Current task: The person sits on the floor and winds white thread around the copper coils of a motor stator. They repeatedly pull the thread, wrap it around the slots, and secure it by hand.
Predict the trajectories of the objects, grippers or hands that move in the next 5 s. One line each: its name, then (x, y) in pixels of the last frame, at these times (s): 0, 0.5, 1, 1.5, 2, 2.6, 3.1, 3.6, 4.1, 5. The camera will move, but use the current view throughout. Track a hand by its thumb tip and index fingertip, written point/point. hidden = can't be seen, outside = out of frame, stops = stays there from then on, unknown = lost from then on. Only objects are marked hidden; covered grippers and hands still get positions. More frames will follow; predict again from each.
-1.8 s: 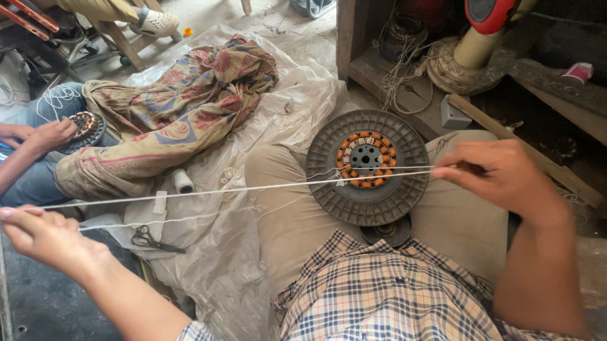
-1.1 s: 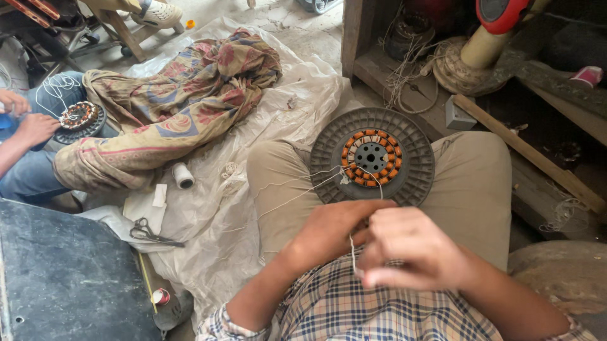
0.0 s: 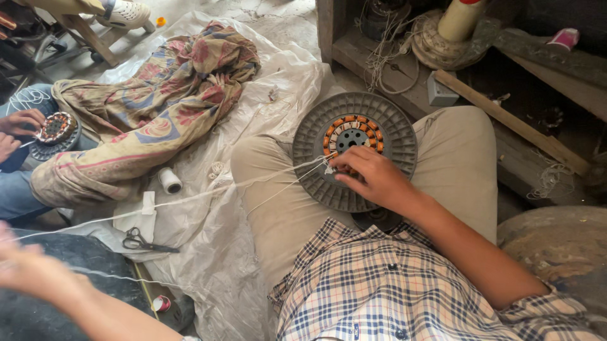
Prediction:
white thread: (180, 201) (286, 180) (328, 163) (192, 182) (304, 165) (329, 154) (329, 152) (329, 152) (323, 151) (312, 113)
left hand: (31, 235)/(29, 230) (233, 215)/(225, 196) (328, 168)/(323, 165) (85, 208)/(79, 211) (283, 165)/(265, 143) (330, 153)/(316, 136) (331, 152)/(319, 136) (339, 158)/(331, 140) (328, 148)/(324, 133) (231, 106)/(224, 107)
right hand: (337, 180)/(333, 167) (341, 163)/(336, 149) (344, 161)/(345, 141) (342, 161)/(341, 145) (340, 160)/(342, 135) (342, 159)/(343, 136) (342, 160)/(343, 140) (342, 147)/(342, 140) (337, 153)/(340, 146) (350, 119)/(355, 114)

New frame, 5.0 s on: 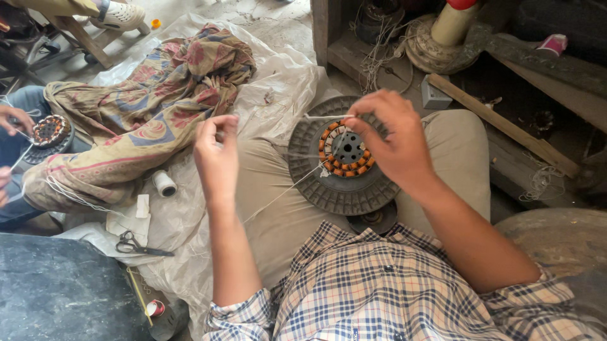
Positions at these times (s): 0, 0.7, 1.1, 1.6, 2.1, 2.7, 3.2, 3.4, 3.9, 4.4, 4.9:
white thread: (308, 117) (231, 146) (251, 126) (308, 177) (194, 183) (245, 256) (345, 207) (349, 212) (356, 204) (369, 241) (381, 241)
left hand: (227, 110)/(219, 111) (142, 136)/(151, 146) (118, 118)/(98, 120) (308, 152)/(312, 149) outside/(29, 213) (102, 222)/(113, 231) (256, 189)/(252, 185) (316, 181)/(309, 175) (323, 157)/(328, 152) (367, 223)/(381, 223) outside
right hand: (346, 124)/(351, 118) (329, 169)/(325, 161) (357, 135)/(353, 136) (357, 136)/(347, 122) (337, 143)/(334, 141) outside (337, 169)/(344, 161) (342, 166)/(348, 162) (356, 165)/(354, 165) (401, 226)/(391, 231) (353, 174)/(338, 169)

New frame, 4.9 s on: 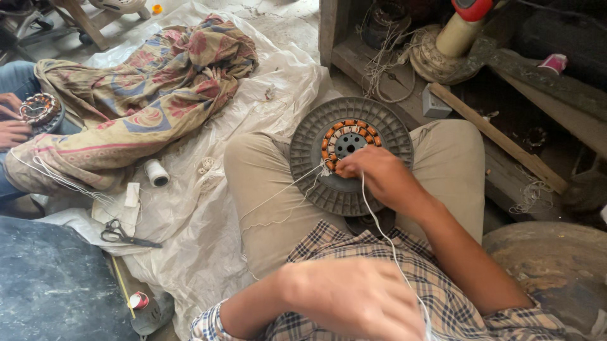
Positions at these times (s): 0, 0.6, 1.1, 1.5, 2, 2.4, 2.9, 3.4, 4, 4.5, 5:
white thread: (384, 237) (396, 191) (423, 201) (397, 284) (339, 255) (339, 255) (334, 255) (336, 254) (343, 252) (342, 254) (340, 256)
left hand: (395, 335)/outside (224, 208)/(230, 205) (238, 224)/(265, 218) (242, 211)/(266, 199) (272, 186)/(268, 171) (313, 199)/(328, 193) (333, 149)/(327, 134) (333, 149)/(327, 132) (331, 148)/(327, 134) (327, 149)/(326, 141) (325, 153)/(326, 145)
right hand: (357, 169)/(343, 164) outside/(575, 137) (530, 311)/(497, 304) (480, 197)/(461, 187) (440, 142)/(442, 123) (336, 162)/(336, 149) (339, 161)/(337, 152) (340, 160)/(338, 152) stops

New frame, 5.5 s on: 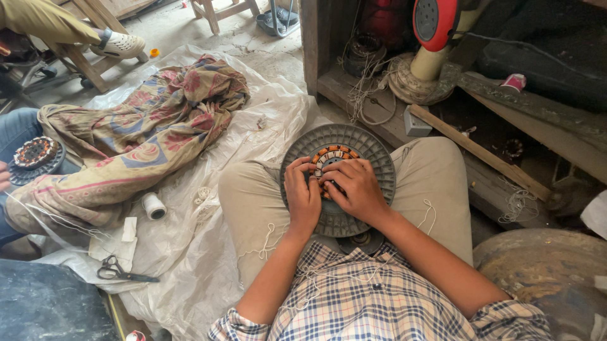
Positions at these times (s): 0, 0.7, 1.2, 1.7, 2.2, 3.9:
white thread: (327, 273) (327, 271) (321, 270) (321, 270) (321, 269) (313, 257)
right hand: (327, 185)/(326, 179) (324, 181)/(323, 162) (325, 177)/(324, 155) (327, 173)/(329, 154) (325, 175)/(324, 159) (325, 338)/(315, 321)

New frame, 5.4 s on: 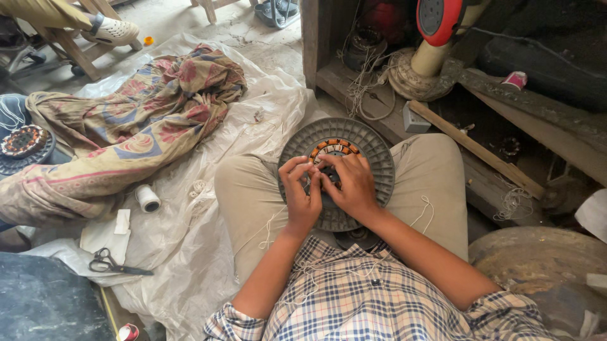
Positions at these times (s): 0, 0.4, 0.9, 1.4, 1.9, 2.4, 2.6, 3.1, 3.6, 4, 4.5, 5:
white thread: (322, 266) (322, 267) (322, 266) (321, 266) (319, 191) (315, 184) (306, 182) (287, 178) (293, 199) (318, 180) (266, 185) (317, 180)
left hand: (316, 175)/(311, 164) (324, 178)/(319, 163) (317, 175)/(316, 171) (329, 178)/(317, 169) (327, 179)/(327, 173) (318, 176)/(319, 170) (305, 175)/(304, 173) (234, 164)/(235, 163) (248, 165)/(237, 161) (310, 181)/(312, 181) (183, 174)/(178, 178) (302, 180)/(302, 182)
right hand: (322, 176)/(322, 159) (332, 170)/(335, 162) (323, 177)/(324, 157) (333, 174)/(332, 171) (327, 186)/(328, 182) (320, 187)/(326, 164) (318, 186)/(320, 173) (320, 182)/(324, 178) (326, 179)/(329, 174) (322, 183)/(327, 177) (330, 177)/(334, 178) (328, 181)/(334, 180)

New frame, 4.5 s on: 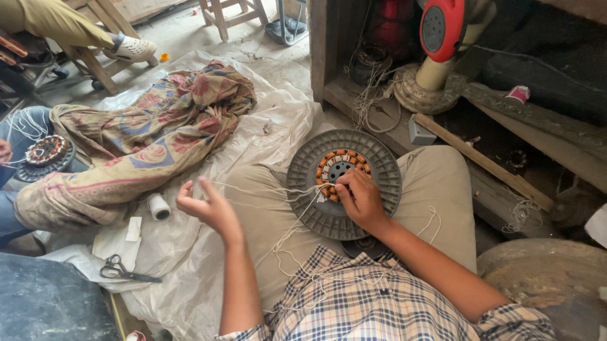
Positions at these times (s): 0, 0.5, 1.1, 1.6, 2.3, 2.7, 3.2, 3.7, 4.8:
white thread: (275, 191) (324, 188) (335, 219) (254, 178) (277, 176) (328, 220) (278, 184) (335, 226) (323, 193)
left hand: (197, 179)/(191, 184) (309, 188)/(309, 190) (321, 187)/(309, 178) (155, 160)/(169, 167) (193, 168)/(213, 172) (317, 185)/(309, 179) (205, 170)/(227, 174) (330, 193)/(322, 185) (315, 190)/(309, 201)
right hand: (336, 184)/(340, 185) (335, 189)/(340, 187) (338, 187)/(339, 187) (337, 187)/(341, 188) (337, 189)/(342, 191) (335, 191)/(340, 191) (330, 192)/(336, 192) stops

